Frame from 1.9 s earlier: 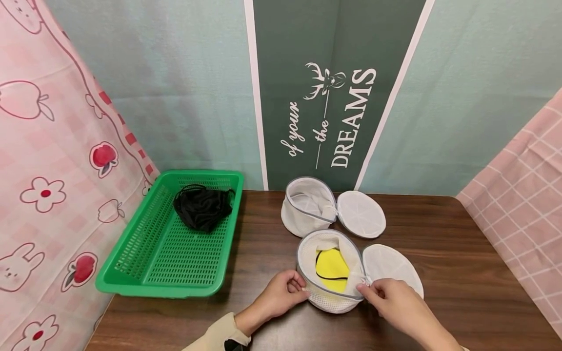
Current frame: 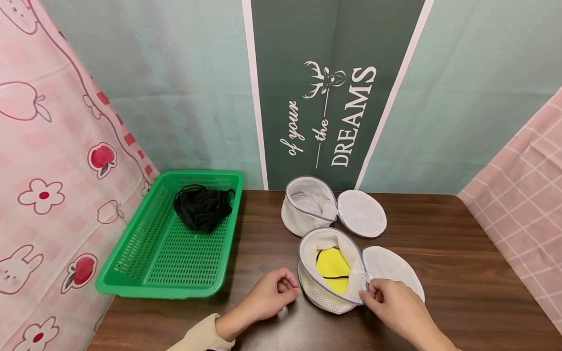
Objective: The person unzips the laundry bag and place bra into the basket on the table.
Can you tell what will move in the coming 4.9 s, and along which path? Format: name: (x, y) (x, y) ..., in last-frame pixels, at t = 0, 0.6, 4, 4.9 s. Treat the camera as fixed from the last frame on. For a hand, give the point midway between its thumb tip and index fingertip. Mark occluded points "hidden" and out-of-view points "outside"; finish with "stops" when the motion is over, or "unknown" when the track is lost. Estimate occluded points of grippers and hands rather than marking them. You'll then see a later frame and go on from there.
left hand: (304, 295) (313, 283) unknown

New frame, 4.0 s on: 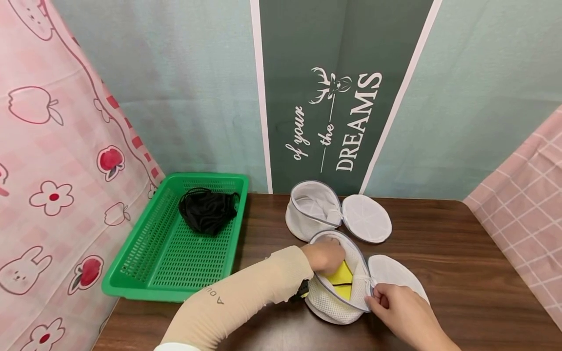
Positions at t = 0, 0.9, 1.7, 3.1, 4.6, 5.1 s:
yellow bra with black straps: (340, 278) (339, 276) (338, 274) (337, 268) (351, 227) (339, 205)

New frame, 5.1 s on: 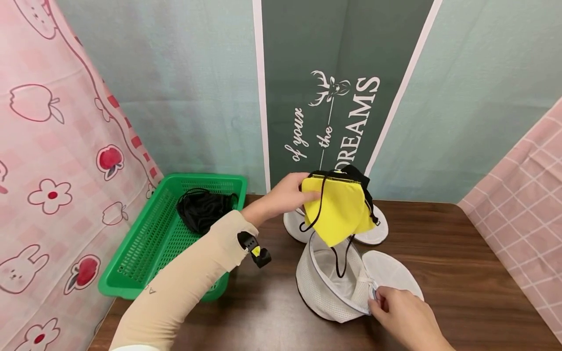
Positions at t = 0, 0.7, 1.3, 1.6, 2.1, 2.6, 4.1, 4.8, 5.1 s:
yellow bra with black straps: (338, 205) (307, 187) (270, 187) (252, 191) (219, 197) (186, 204) (188, 254) (192, 255) (192, 251)
left hand: (327, 194) (293, 182) (257, 184) (239, 188) (207, 194) (174, 205) (170, 247) (173, 244) (176, 240)

